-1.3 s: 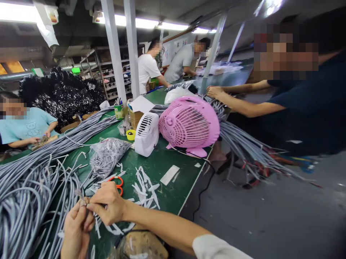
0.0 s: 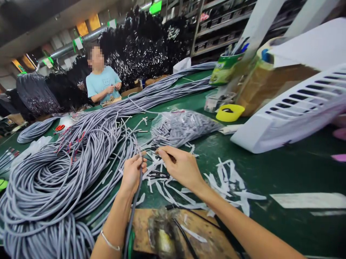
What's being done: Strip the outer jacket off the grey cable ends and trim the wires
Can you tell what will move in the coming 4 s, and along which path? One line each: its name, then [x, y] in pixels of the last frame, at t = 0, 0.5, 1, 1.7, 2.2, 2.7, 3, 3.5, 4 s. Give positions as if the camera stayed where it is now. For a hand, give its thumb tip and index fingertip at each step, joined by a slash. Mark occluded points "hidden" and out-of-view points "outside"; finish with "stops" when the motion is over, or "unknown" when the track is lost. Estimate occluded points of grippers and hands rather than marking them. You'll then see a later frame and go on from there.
grey cable with stripped end: [141, 158] [147, 158] [148, 159] [149, 159] [149, 157] [149, 160] [144, 155] [147, 155] [151, 157]
left hand: [148, 155]/[147, 154] [154, 158]/[150, 157] [150, 160]/[149, 158] [148, 161]/[151, 157] [147, 159]/[148, 157] [147, 161]/[150, 159] [144, 157]/[148, 157] [147, 157]/[152, 165] [150, 160]/[154, 157]
right hand: [160, 149]/[155, 154] [154, 154]/[157, 163] [152, 158]/[158, 171] [153, 160]/[154, 169] [156, 157]/[155, 163] [153, 161]/[154, 169] [156, 153]/[156, 160] [155, 156]/[153, 159] [155, 158]/[156, 168]

